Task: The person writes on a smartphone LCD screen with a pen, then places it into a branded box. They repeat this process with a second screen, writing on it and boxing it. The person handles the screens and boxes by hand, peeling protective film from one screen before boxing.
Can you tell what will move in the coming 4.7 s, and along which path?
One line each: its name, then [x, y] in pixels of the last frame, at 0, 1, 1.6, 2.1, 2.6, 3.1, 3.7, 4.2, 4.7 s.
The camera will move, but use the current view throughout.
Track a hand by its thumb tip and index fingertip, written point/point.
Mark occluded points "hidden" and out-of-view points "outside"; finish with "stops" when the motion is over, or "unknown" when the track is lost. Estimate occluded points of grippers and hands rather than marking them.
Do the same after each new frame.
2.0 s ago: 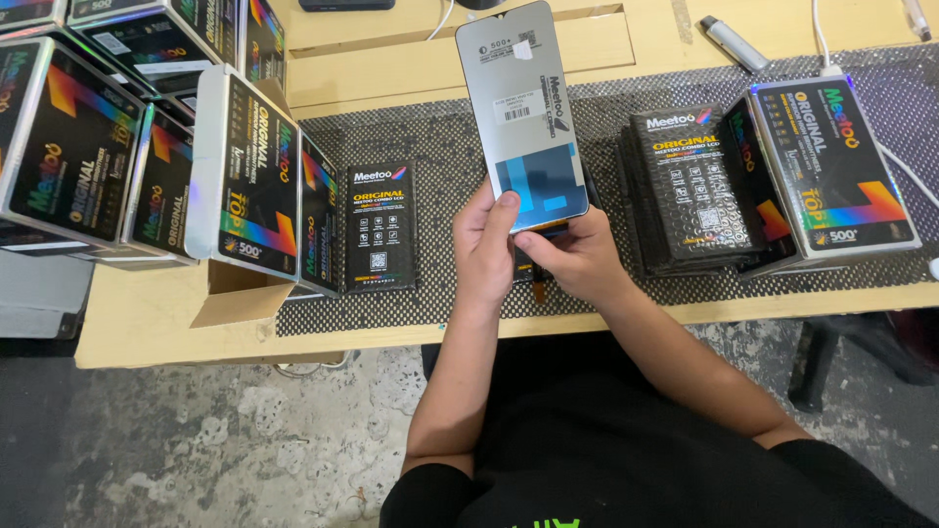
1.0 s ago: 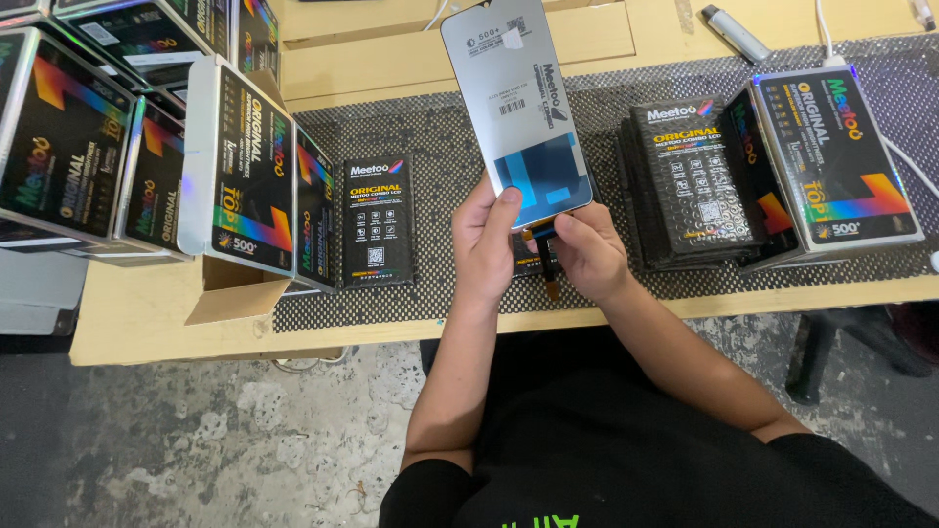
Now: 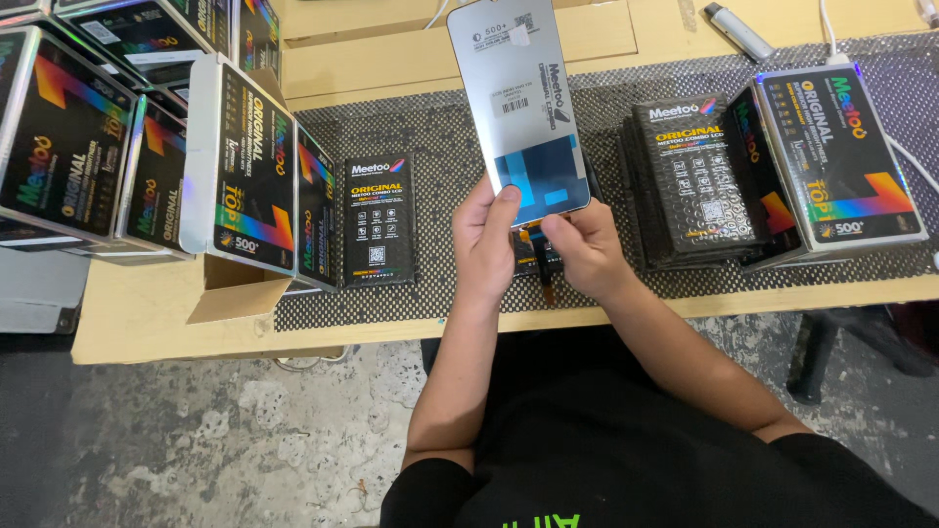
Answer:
smartphone LCD screen: [519, 111] [508, 102] [501, 100] [498, 100] [499, 105] [497, 106] [489, 104] [493, 106] [510, 106]
left hand: [514, 195]/[526, 163] [504, 192]/[517, 164] [512, 193]/[508, 153] [511, 197]/[511, 163] [514, 204]/[514, 168] [509, 199]/[512, 170] [504, 194]/[496, 149] [506, 195]/[497, 150] [506, 197]/[512, 164]
right hand: [543, 221]/[529, 243] [517, 220]/[526, 253] [516, 217]/[526, 256] [515, 223]/[520, 255] [544, 213]/[552, 262] [538, 222]/[542, 267] [534, 281]/[543, 298] [583, 337]/[576, 320] [534, 283]/[533, 256]

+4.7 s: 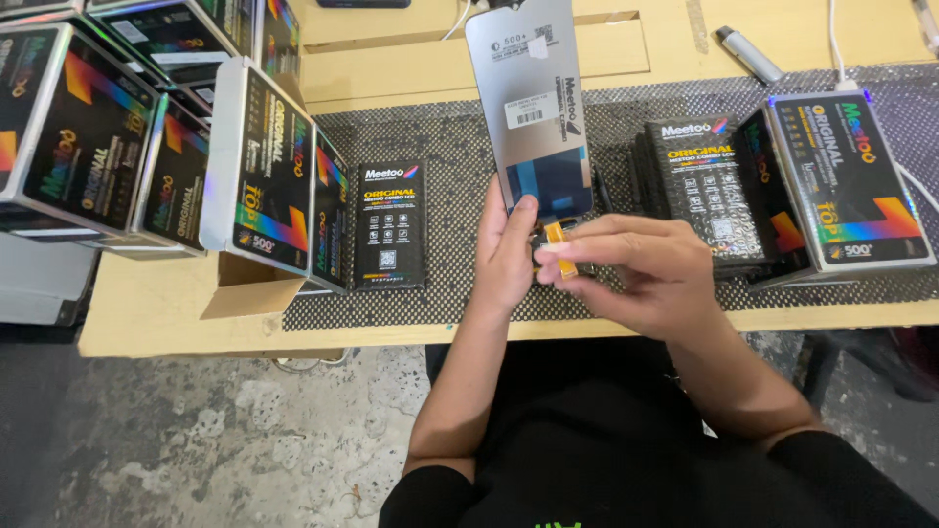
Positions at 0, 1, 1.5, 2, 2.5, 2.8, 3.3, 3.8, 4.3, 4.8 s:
smartphone LCD screen: [531, 114] [535, 115] [545, 152] [549, 154] [529, 168] [550, 176] [553, 177] [551, 177] [553, 176] [594, 214]
left hand: [521, 204]/[528, 172] [525, 209]/[524, 167] [519, 236]/[539, 199] [543, 237]/[549, 201] [536, 231]/[518, 192] [551, 234]/[556, 207] [550, 237]/[559, 210] [548, 239]/[561, 208] [546, 243]/[556, 209] [564, 277]/[578, 222]
right hand: [551, 288]/[551, 262] [550, 260]/[546, 252] [559, 225]/[548, 192] [558, 212]/[548, 169] [540, 275]/[552, 196] [541, 281]/[562, 191] [541, 279]/[558, 206] [558, 275]/[558, 223] [572, 265]/[557, 241] [615, 245]/[672, 136]

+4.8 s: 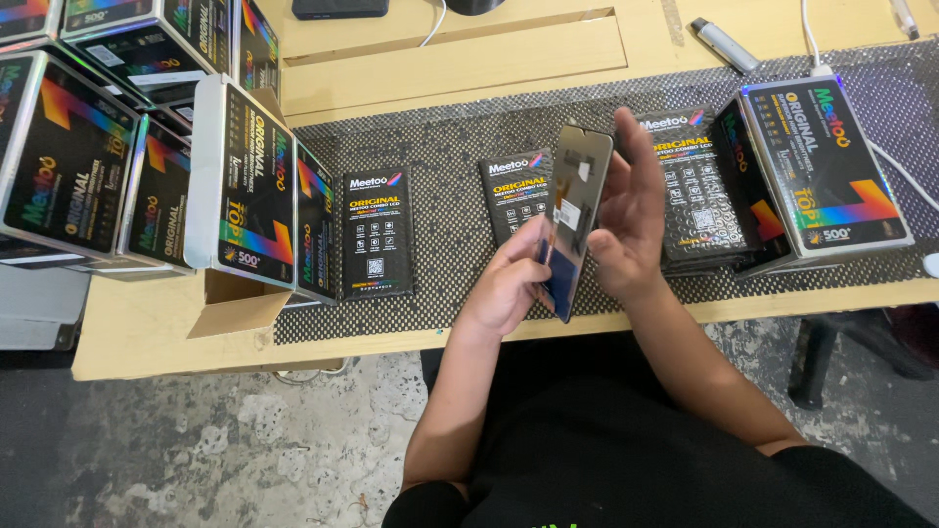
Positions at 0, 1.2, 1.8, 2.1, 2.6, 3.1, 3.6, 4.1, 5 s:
smartphone LCD screen: [574, 217] [598, 215] [583, 208] [529, 175] [558, 180] [571, 178] [566, 183] [568, 197] [555, 208]
left hand: [550, 280]/[561, 224] [556, 273]/[565, 224] [548, 270]/[558, 222] [520, 245]/[515, 200] [556, 252]/[541, 210] [601, 277]/[591, 227] [596, 286]/[605, 276] [606, 302]/[609, 299] [583, 253]/[580, 250]
right hand: [591, 249]/[639, 139] [646, 214]/[664, 155] [604, 235]/[622, 181] [561, 258]/[548, 217] [559, 221]/[611, 135] [585, 210]/[564, 157] [583, 225]/[550, 162] [581, 233]/[549, 159] [569, 275]/[540, 188]

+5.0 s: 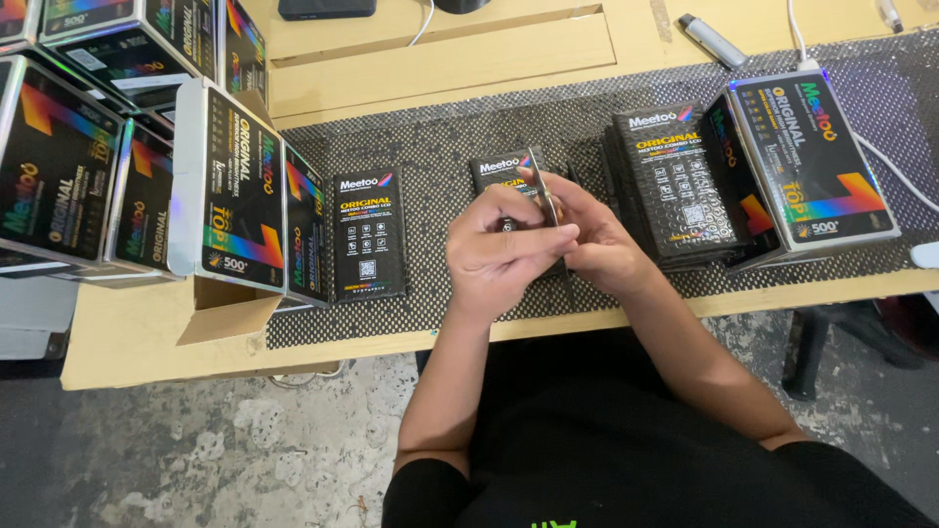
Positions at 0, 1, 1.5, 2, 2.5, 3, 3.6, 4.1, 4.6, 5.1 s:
smartphone LCD screen: [546, 202] [565, 251] [559, 255] [545, 238] [522, 226] [554, 185] [553, 188] [557, 191] [516, 186] [530, 198]
left hand: [574, 246]/[571, 243] [598, 321]/[590, 320] [588, 327]/[566, 220] [571, 308]/[561, 268] [487, 201]/[469, 161] [547, 302]/[563, 271] [528, 277]/[531, 288] [526, 264]/[530, 270] [475, 262]/[466, 254] [484, 274]/[479, 257]
right hand: [561, 270]/[531, 183] [567, 276]/[546, 214] [564, 284]/[539, 212] [555, 283]/[538, 213] [533, 262]/[527, 171] [552, 222]/[567, 149] [557, 208]/[576, 140] [594, 204]/[586, 128] [606, 184]/[621, 142] [611, 183]/[616, 158]

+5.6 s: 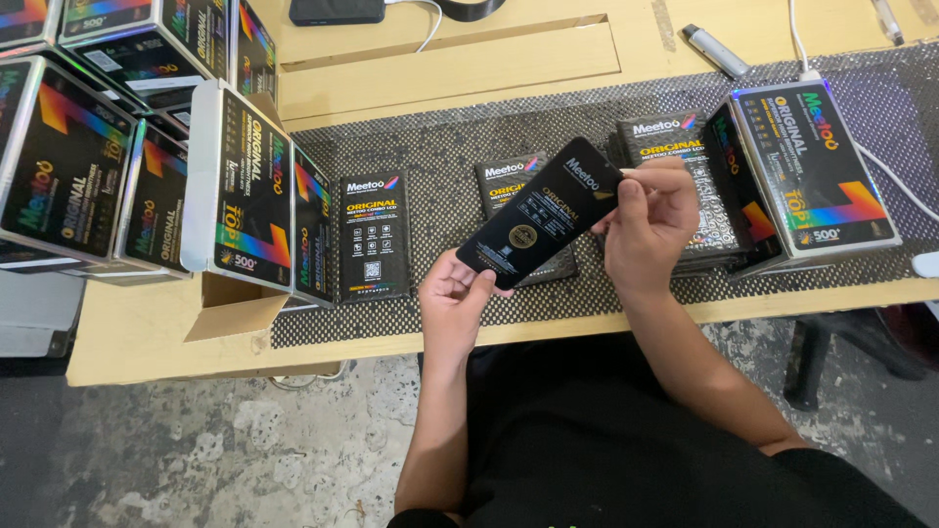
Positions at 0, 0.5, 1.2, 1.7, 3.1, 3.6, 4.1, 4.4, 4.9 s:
smartphone LCD screen: [538, 213] [537, 209] [530, 184] [559, 214] [521, 237] [524, 238] stops
clear printed protective film: [538, 214] [528, 219] [515, 308] [580, 309] [529, 327] stops
left hand: [493, 282]/[485, 262] [493, 281]/[485, 261] [478, 276]/[469, 258] [497, 292]/[489, 270] [467, 297]/[443, 257] [465, 294]/[444, 256] [467, 288]/[446, 250] stops
right hand: [634, 187]/[632, 186] [564, 213]/[567, 212] [569, 376]/[566, 373] [682, 317]/[675, 311] [622, 326]/[616, 322] stops

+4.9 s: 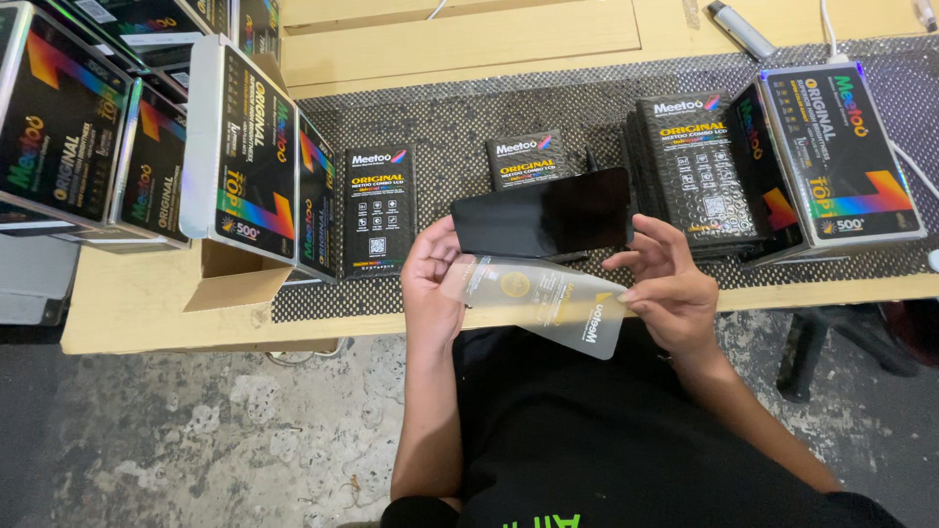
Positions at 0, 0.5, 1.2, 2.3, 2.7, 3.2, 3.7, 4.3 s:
smartphone LCD screen: [543, 216] [547, 230] [552, 245] [551, 252] [552, 260] [552, 273] [551, 278] [581, 261]
clear printed protective film: [537, 302] [543, 297] [552, 245] [550, 253] [551, 257] [549, 267] [551, 268] [581, 238]
left hand: [475, 264]/[457, 224] [477, 264]/[461, 224] [477, 271]/[467, 227] [471, 274]/[465, 227] [475, 282]/[473, 229] [477, 263]/[479, 244] [471, 263]/[476, 257] [485, 246]/[484, 256]
right hand: [628, 314]/[624, 306] [636, 303]/[633, 298] [651, 286]/[665, 265] [630, 297]/[633, 298] [633, 301]/[633, 301] [638, 288]/[637, 291] [642, 279]/[639, 283] [697, 223]/[694, 229]

